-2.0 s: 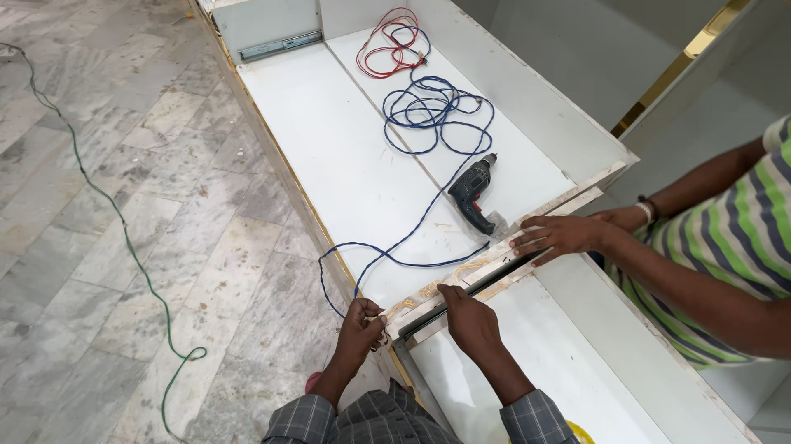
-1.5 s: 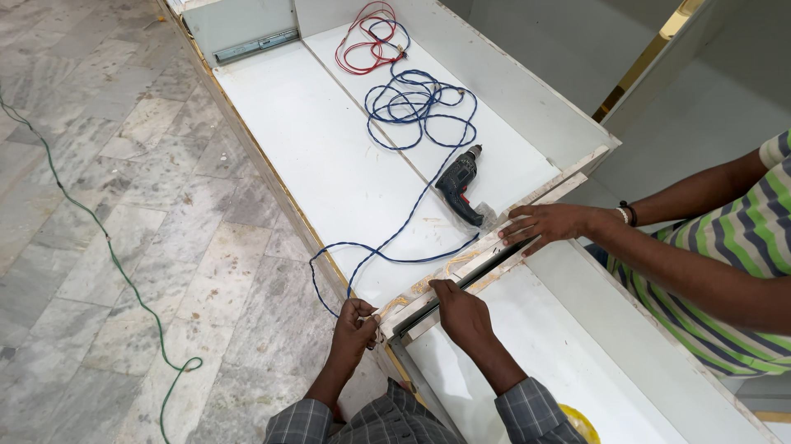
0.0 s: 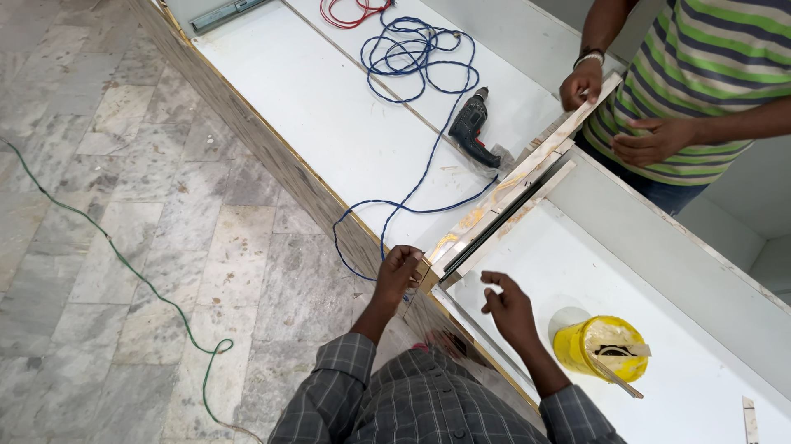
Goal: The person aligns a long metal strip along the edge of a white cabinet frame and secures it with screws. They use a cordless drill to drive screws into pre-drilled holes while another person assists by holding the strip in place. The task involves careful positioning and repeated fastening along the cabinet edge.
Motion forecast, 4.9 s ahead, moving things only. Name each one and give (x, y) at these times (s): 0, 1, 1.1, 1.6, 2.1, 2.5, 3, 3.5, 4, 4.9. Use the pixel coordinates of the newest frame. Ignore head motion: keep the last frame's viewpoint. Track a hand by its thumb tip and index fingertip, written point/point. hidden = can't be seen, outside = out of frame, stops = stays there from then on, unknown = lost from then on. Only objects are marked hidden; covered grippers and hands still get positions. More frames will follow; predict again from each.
wide white laminate strip with glue stains: (524, 169) (746, 303) stops
narrow laminate strip with black marks: (507, 206) (506, 192) (499, 189) (502, 184) (502, 180) (504, 177) (502, 200) (499, 203) (491, 203) (493, 207)
left hand: (419, 254)/(421, 254) (453, 246)/(458, 226) (452, 243)/(460, 222) (454, 238)/(461, 219) (454, 238)/(459, 219) (457, 235)/(462, 217) (481, 221)/(469, 193) stops
right hand: (487, 290)/(485, 274) (502, 240)/(496, 218) (500, 231)/(492, 202) (498, 224)/(491, 196) (509, 200)/(494, 186) (500, 202)/(489, 189) (491, 199)/(544, 184) (516, 180)/(573, 169) (539, 151)/(594, 139) (573, 134)/(575, 133)

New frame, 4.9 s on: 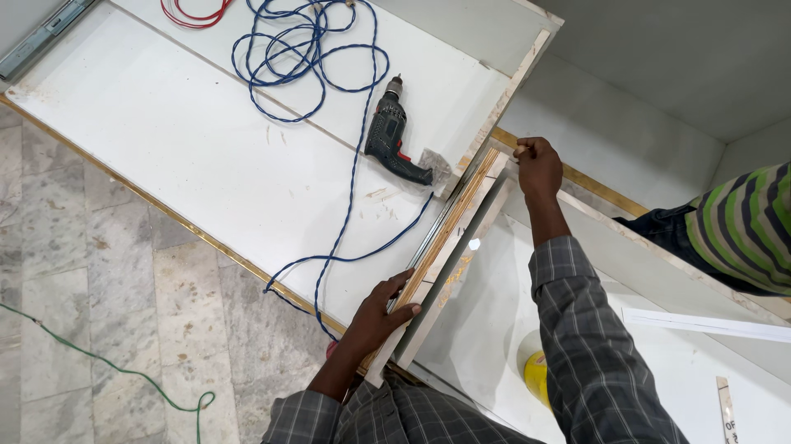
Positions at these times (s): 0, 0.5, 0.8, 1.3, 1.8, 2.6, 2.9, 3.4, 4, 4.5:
wide white laminate strip with glue stains: (717, 326) (717, 326) (717, 326) (717, 326) (717, 326) (443, 251) (433, 272) (433, 272) (430, 257) (444, 259)
small yellowish utility cutter: (522, 150) (528, 154) (531, 156) (538, 160) hidden hidden hidden hidden hidden hidden
left hand: (420, 306)/(409, 271) (419, 308)/(409, 271) (420, 310)/(410, 273) (422, 311)/(410, 274) (421, 309)/(409, 273) (398, 325)/(389, 297) (346, 332)/(351, 319) (336, 369)/(340, 349) (353, 349)/(352, 345) (364, 358)/(364, 350)
right hand: (517, 148)/(519, 144) (504, 192)/(499, 182) (507, 182)/(501, 173) (533, 174)/(542, 149) (517, 173)/(518, 145) (499, 286)/(508, 265) (456, 338)/(435, 354) (390, 326)/(359, 385) (398, 403)/(385, 385) (419, 400)/(401, 379)

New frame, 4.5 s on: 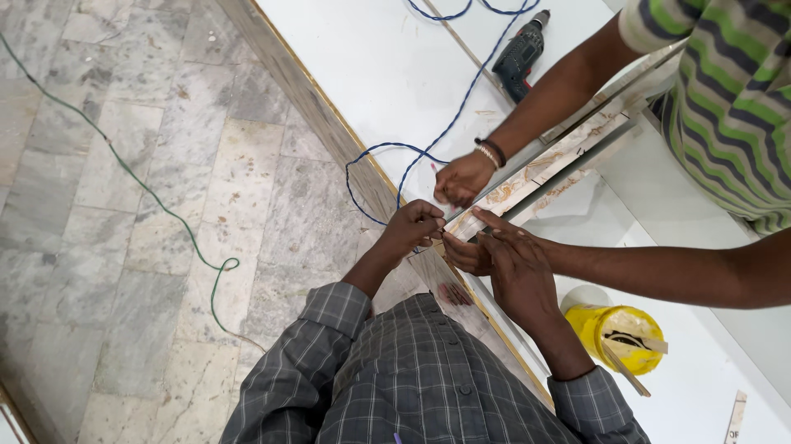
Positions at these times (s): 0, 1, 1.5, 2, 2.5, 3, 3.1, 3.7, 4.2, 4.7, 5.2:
wide white laminate strip with glue stains: (538, 169) (540, 172) (542, 174) (543, 173) (543, 169) (590, 145) (602, 138) (704, 84) (704, 84) (704, 84) hidden
narrow laminate strip with black marks: hidden hidden hidden hidden hidden (542, 171) (542, 171) (538, 158) (529, 145) (531, 136) (540, 142)
left hand: (440, 222)/(439, 218) (439, 236)/(439, 234) (439, 236)/(440, 236) (439, 236)/(440, 235) (436, 233)/(439, 231) (436, 231)/(438, 224) (439, 231)/(439, 222) (459, 249)/(449, 206) (434, 232)/(435, 203) (441, 227)/(451, 215) (446, 227)/(455, 220)
right hand: (492, 262)/(485, 236) (496, 274)/(488, 248) (496, 274)/(489, 250) (498, 272)/(492, 248) (498, 267)/(493, 246) (504, 267)/(502, 238) (497, 268)/(495, 240) (484, 243)/(470, 215) (460, 235)/(466, 226) (469, 240)/(474, 227) (461, 254)/(474, 238)

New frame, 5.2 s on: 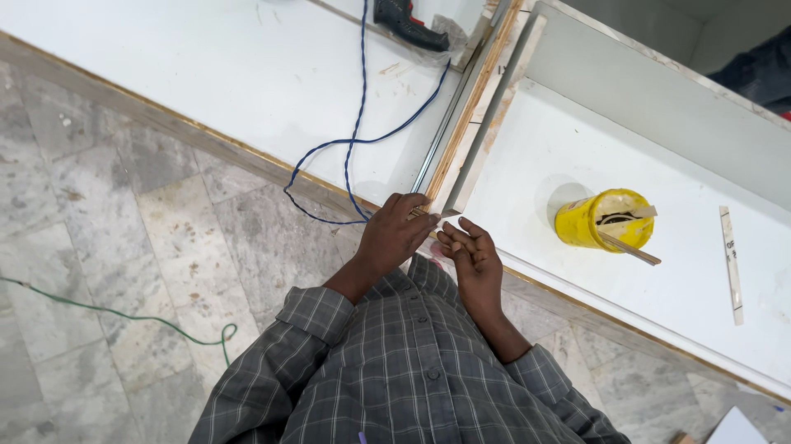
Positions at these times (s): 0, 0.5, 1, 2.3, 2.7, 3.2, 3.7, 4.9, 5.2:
narrow laminate strip with black marks: (483, 109) (488, 110) (486, 112) (501, 90) (510, 84) (502, 93) (495, 93) stops
left hand: (432, 227)/(437, 217) (433, 231)/(438, 220) (432, 231)/(438, 220) (445, 232)/(442, 215) (480, 172)/(471, 142) (494, 140)/(482, 108) stops
right hand: (458, 244)/(461, 222) (458, 247)/(459, 225) (459, 246)/(458, 224) (511, 114)/(486, 90) (525, 97)/(496, 73) (529, 69)/(504, 47) (537, 34)/(516, 11) (544, 32)/outside (545, 36)/(519, 9)

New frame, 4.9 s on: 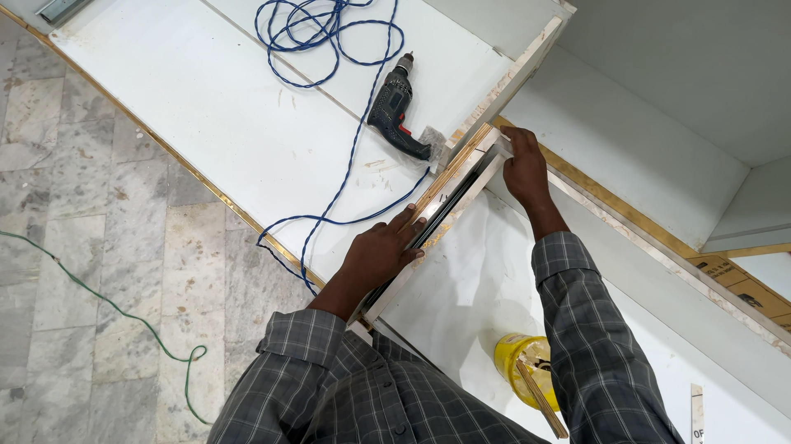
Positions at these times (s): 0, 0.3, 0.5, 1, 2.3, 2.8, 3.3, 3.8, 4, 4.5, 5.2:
narrow laminate strip with black marks: (426, 218) (427, 215) (425, 216) (426, 214) (419, 220) (419, 225) (422, 220) (421, 223) (420, 222) (411, 231) (389, 245)
left hand: (422, 256)/(422, 221) (422, 255)/(421, 222) (422, 255)/(421, 222) (420, 256)/(418, 223) (415, 257)/(417, 222) (411, 252)/(415, 222) (398, 235)/(418, 220) (401, 235)/(419, 221) (398, 238)/(420, 219) (385, 263)/(400, 237) (326, 331)/(347, 298)
right hand: (518, 162)/(503, 129) (518, 165)/(496, 135) (515, 163)/(494, 135) (489, 192)/(465, 164) (460, 231)/(431, 203) (454, 240)/(431, 215) (431, 252)/(435, 217) (430, 275)/(420, 238) (420, 288)/(406, 255) (383, 324)/(375, 295) (346, 356)/(352, 328)

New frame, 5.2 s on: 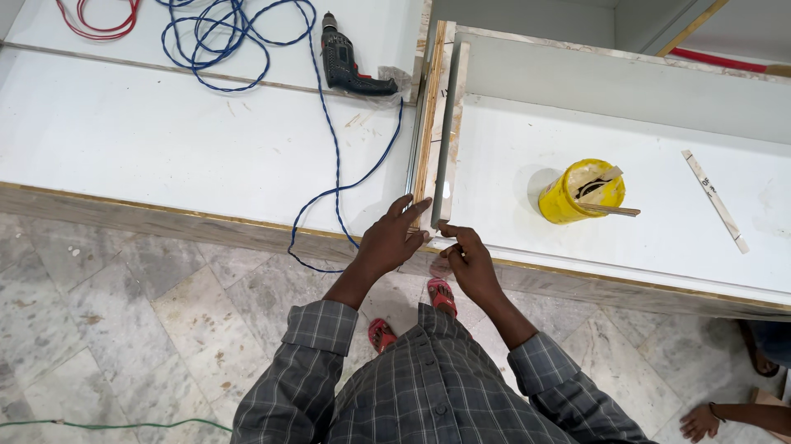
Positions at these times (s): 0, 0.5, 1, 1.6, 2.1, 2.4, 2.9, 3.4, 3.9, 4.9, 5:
left hand: (428, 237)/(426, 201) (426, 241)/(423, 211) (415, 257)/(423, 229) (411, 259)/(429, 231) (411, 260)/(428, 233) (413, 259)/(422, 233) (407, 256)/(418, 227) stops
right hand: (452, 252)/(443, 228) (453, 247)/(448, 230) (446, 268)/(444, 242) (442, 264)/(438, 237) stops

